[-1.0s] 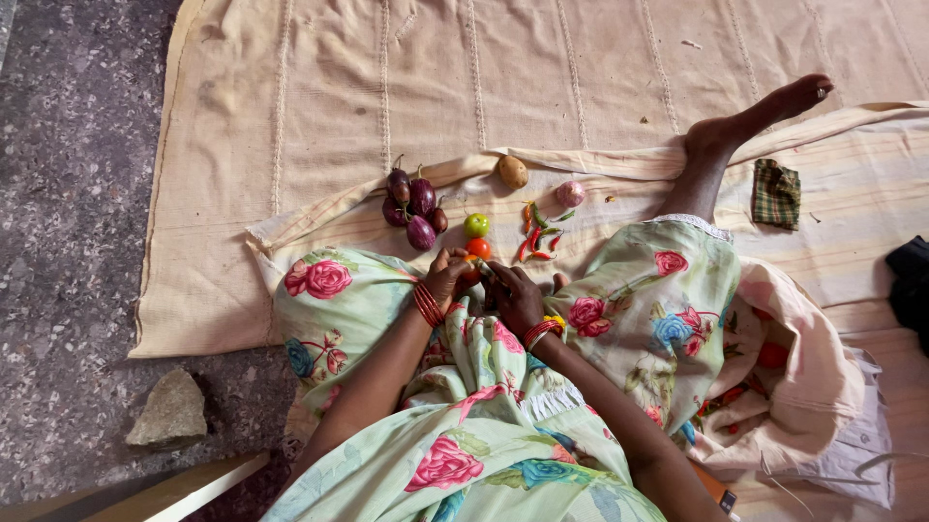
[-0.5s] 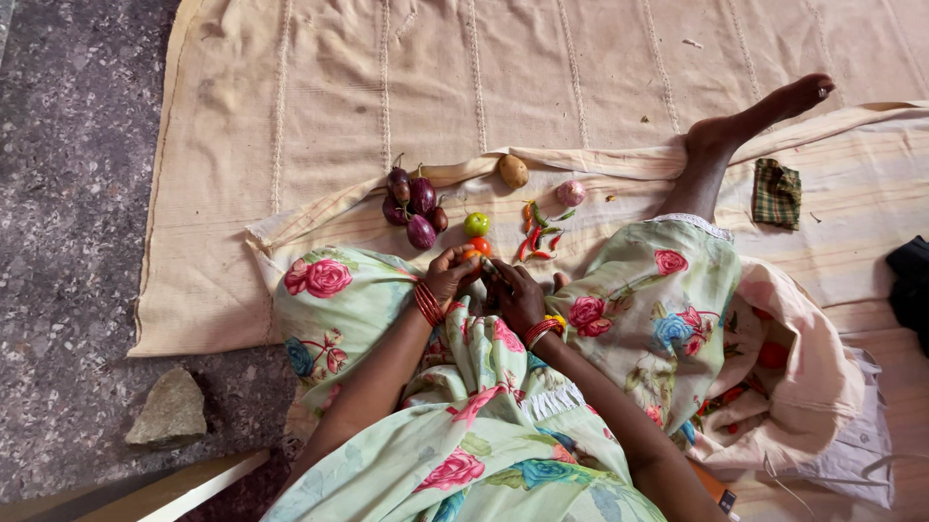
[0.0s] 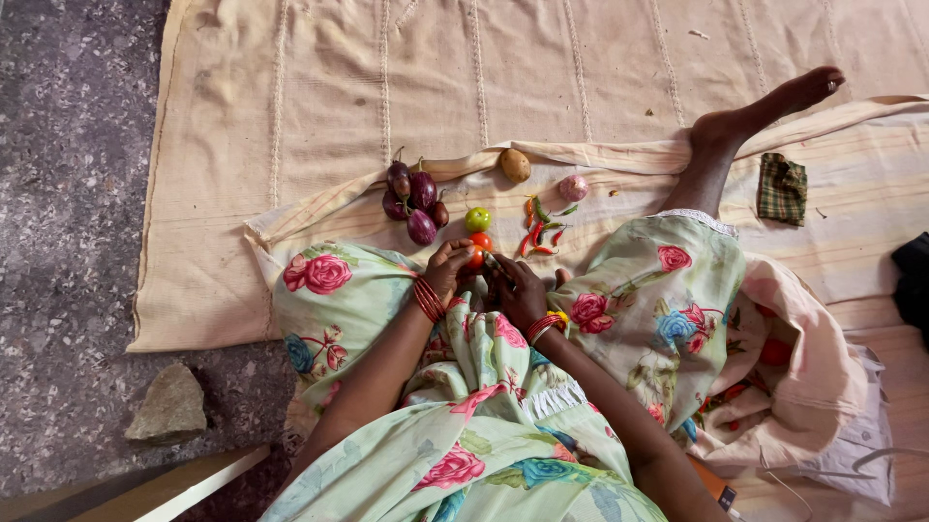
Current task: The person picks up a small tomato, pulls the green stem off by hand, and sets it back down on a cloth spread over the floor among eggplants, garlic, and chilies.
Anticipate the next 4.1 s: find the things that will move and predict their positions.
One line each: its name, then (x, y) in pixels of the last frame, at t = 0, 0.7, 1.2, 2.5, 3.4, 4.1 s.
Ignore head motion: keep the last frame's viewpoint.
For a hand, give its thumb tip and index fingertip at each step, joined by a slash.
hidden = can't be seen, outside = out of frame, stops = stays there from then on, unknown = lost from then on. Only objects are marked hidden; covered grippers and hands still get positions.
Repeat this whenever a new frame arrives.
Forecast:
small red tomato: (473, 258) (469, 253) (467, 252) (461, 242) (453, 234) (453, 234)
dark checkered rag: (491, 278) (490, 278) (486, 279) (503, 263) (551, 236) (758, 338)
left hand: (472, 251)/(470, 244) (472, 247)/(464, 248) (466, 246)/(459, 245) (474, 247)/(454, 233) (464, 249)/(459, 244) (610, 289)/(613, 282)
right hand: (496, 273)/(497, 255) (493, 277)/(492, 258) (491, 278)/(491, 261) (517, 263)/(522, 248) (560, 243)/(568, 224) (767, 349)/(789, 346)

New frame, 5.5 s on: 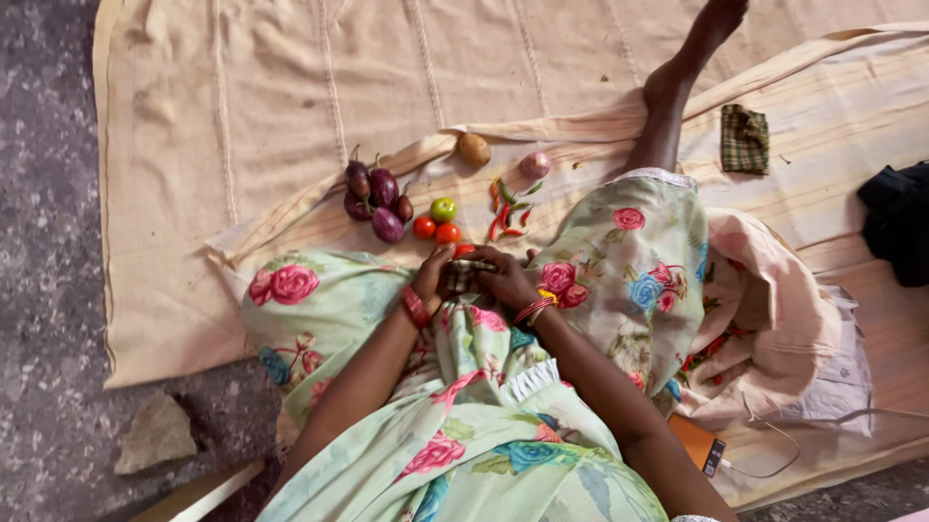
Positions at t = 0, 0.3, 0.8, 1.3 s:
dark checkered rag: (462, 277) (481, 265) stops
right hand: (474, 276)/(463, 260) (497, 261)/(491, 248) (500, 254)/(489, 250) (499, 269)/(494, 260)

